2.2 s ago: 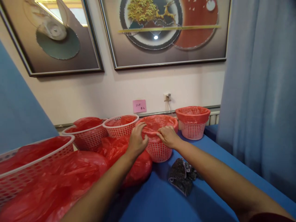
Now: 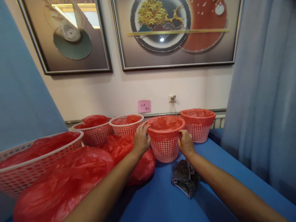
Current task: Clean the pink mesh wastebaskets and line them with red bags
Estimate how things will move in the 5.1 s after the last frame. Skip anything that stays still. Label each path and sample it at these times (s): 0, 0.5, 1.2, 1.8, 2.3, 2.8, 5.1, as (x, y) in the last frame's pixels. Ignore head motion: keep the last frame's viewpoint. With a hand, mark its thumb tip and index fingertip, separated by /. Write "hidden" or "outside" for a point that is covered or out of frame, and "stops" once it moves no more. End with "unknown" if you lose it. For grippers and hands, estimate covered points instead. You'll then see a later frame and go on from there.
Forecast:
left hand: (147, 135)/(152, 126) (153, 132)/(157, 131) (153, 136)/(158, 131) (150, 137)/(160, 131) (166, 140)/(167, 138) (153, 137)/(154, 134) unknown
right hand: (179, 137)/(177, 131) (175, 136)/(174, 129) (182, 132)/(186, 129) (169, 136)/(166, 136) (178, 133)/(172, 128) (179, 136)/(176, 137) (170, 136)/(175, 134)

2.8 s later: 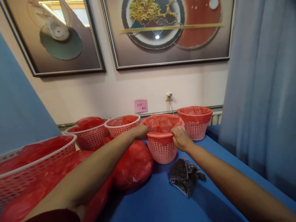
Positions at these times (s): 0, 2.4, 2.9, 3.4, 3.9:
right hand: (175, 136)/(172, 137) (166, 137)/(171, 134) (166, 136)/(172, 135) (168, 135)/(172, 135) (171, 138)/(169, 130)

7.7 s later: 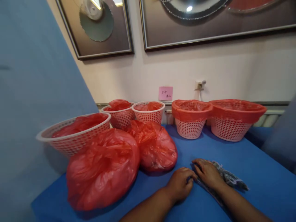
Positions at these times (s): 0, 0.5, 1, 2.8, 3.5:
pink mesh wastebasket: (76, 139) (76, 139) (78, 139) (217, 143) (199, 157)
red plastic bag: (81, 125) (81, 125) (83, 125) (222, 141) (200, 154)
left hand: (192, 183)/(200, 182) (94, 142)/(94, 133) (78, 141)/(73, 143) (198, 176)/(210, 180) (201, 171)/(208, 159)
right hand: (196, 166)/(192, 164) (196, 168)/(192, 166) (196, 169)/(193, 166) (266, 165)/(284, 141) (229, 179)/(223, 164)

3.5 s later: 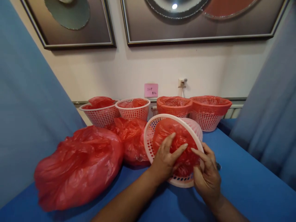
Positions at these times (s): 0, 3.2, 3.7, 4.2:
red plastic bag: (176, 146) (61, 132) stops
large puffy red plastic bag: (80, 166) (75, 176) (62, 177) (65, 194)
left hand: (179, 160)/(183, 149) (76, 181)/(59, 162) (45, 175)/(52, 164) (83, 177)/(73, 161)

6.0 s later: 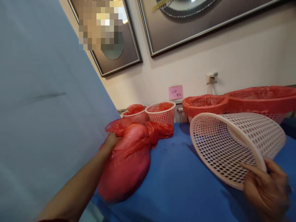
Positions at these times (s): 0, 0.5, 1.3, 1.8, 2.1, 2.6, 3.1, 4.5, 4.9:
pink mesh wastebasket: (236, 146) (238, 146) (204, 137) (191, 136) (190, 135) (189, 135) (190, 134) (189, 135) (191, 138)
dark grey cleaning cloth: hidden hidden (255, 166) (228, 162) (252, 163) (285, 171) outside (251, 163) (248, 167)
right hand: (246, 170)/(242, 162) (247, 169)/(242, 162) (243, 187)/(229, 176) (238, 164)/(232, 156) (279, 157)/(273, 158) (284, 149)/(293, 157) outside (265, 177)/(255, 162) (248, 182)/(241, 156)

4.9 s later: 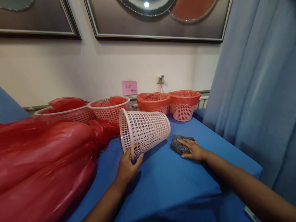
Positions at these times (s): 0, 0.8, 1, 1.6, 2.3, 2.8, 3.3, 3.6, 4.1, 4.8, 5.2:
pink mesh wastebasket: (143, 132) (146, 131) (145, 131) (144, 131) (148, 131) (149, 132) (148, 132) (148, 132) (150, 131) (148, 131) (153, 129)
dark grey cleaning cloth: (181, 145) (146, 129) (149, 132) (171, 132) (163, 125) (177, 131) (174, 132) (167, 128) (178, 131) (176, 131) (156, 136)
left hand: (142, 153)/(140, 145) (149, 155)/(152, 147) (148, 156)/(152, 150) (149, 154)/(152, 146) (154, 159)/(158, 149) (152, 156)/(155, 147) (153, 158)/(158, 146) (155, 160)/(161, 149) (153, 157)/(156, 149) (153, 160)/(161, 148) (152, 153)/(154, 147)
right hand: (182, 155)/(178, 139) (151, 145)/(152, 129) (149, 153)/(149, 139) (171, 128)/(172, 120) (163, 138)/(162, 126) (177, 125)/(178, 120) (174, 128)/(175, 121) (167, 137)/(167, 127) (177, 127)/(178, 121) (176, 128)/(177, 121) (163, 147)/(159, 138)

